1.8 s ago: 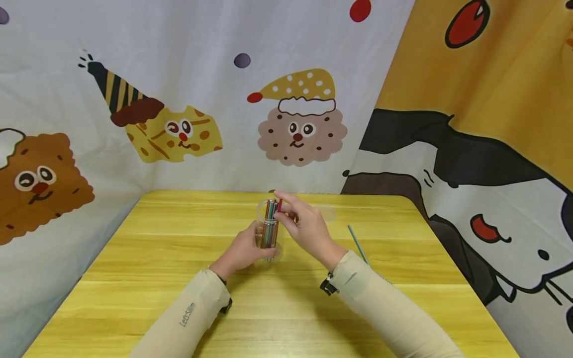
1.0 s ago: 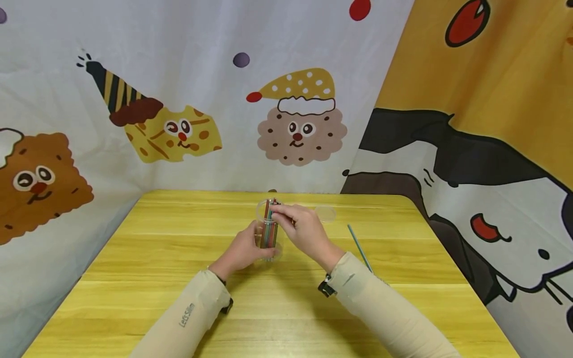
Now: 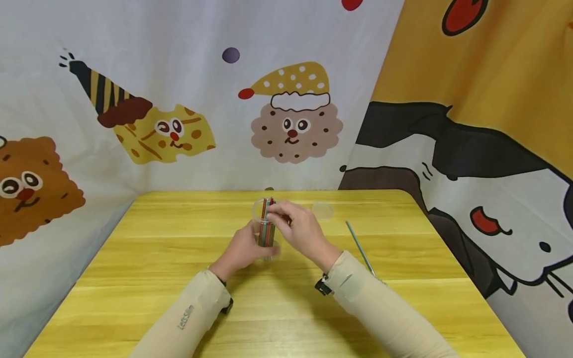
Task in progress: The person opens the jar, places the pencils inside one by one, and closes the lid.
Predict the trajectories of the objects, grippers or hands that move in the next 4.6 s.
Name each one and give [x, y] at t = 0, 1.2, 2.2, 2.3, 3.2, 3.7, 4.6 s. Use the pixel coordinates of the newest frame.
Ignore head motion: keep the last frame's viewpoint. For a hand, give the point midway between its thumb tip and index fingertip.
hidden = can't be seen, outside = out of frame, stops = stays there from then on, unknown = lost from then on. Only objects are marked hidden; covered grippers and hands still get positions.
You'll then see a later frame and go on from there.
right hand: [269, 216] [313, 211] [336, 228] [340, 225] [355, 228] [354, 230] [342, 221]

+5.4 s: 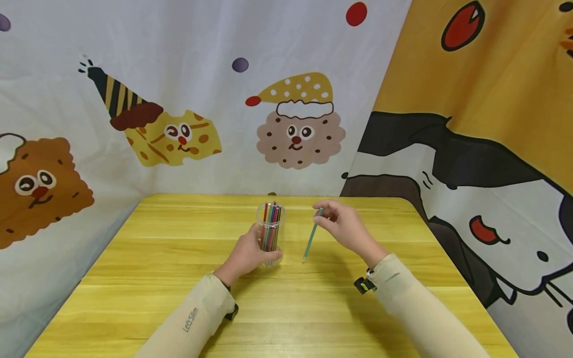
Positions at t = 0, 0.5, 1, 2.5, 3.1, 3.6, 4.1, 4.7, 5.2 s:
light blue pencil: [312, 235] [306, 235] [301, 219] [294, 194] [283, 206] hidden hidden hidden hidden
right hand: [314, 215] [304, 221] [314, 194] [312, 173] [287, 191] [281, 204] [280, 209] [281, 212] [284, 205]

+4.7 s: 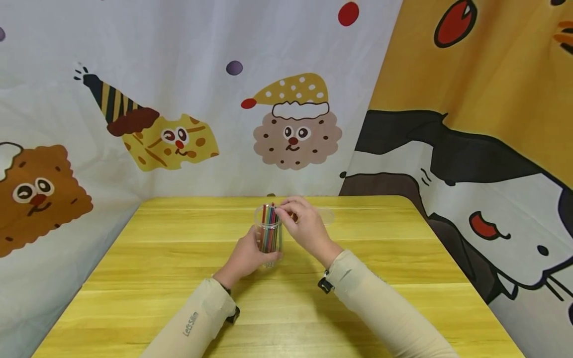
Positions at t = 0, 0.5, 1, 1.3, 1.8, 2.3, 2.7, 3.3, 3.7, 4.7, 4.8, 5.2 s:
clear plastic jar of pencils: [269, 235] [269, 235] [263, 236] [259, 235] [257, 235] [258, 233] [262, 229] [265, 229] [266, 231] stops
translucent round lid: [326, 215] [326, 215] [326, 215] [326, 215] [326, 215] [321, 217] [303, 196] [263, 206] [261, 208] [264, 208] [263, 208] [254, 209]
left hand: [276, 243] [275, 243] [270, 244] [267, 242] [264, 241] [265, 238] [268, 234] [271, 232] stops
right hand: [279, 213] [281, 205] [279, 236] [277, 240] [293, 233] [313, 220] [297, 198] [260, 209] [259, 208] [262, 204] [260, 204] [254, 208]

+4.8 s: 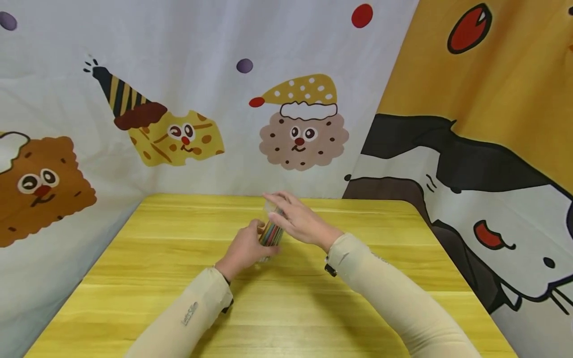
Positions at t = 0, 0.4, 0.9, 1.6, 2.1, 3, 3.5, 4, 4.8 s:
right hand: [266, 204] [259, 207] [266, 210] [266, 216] [267, 217] [268, 216] [266, 214] [267, 210] [268, 217]

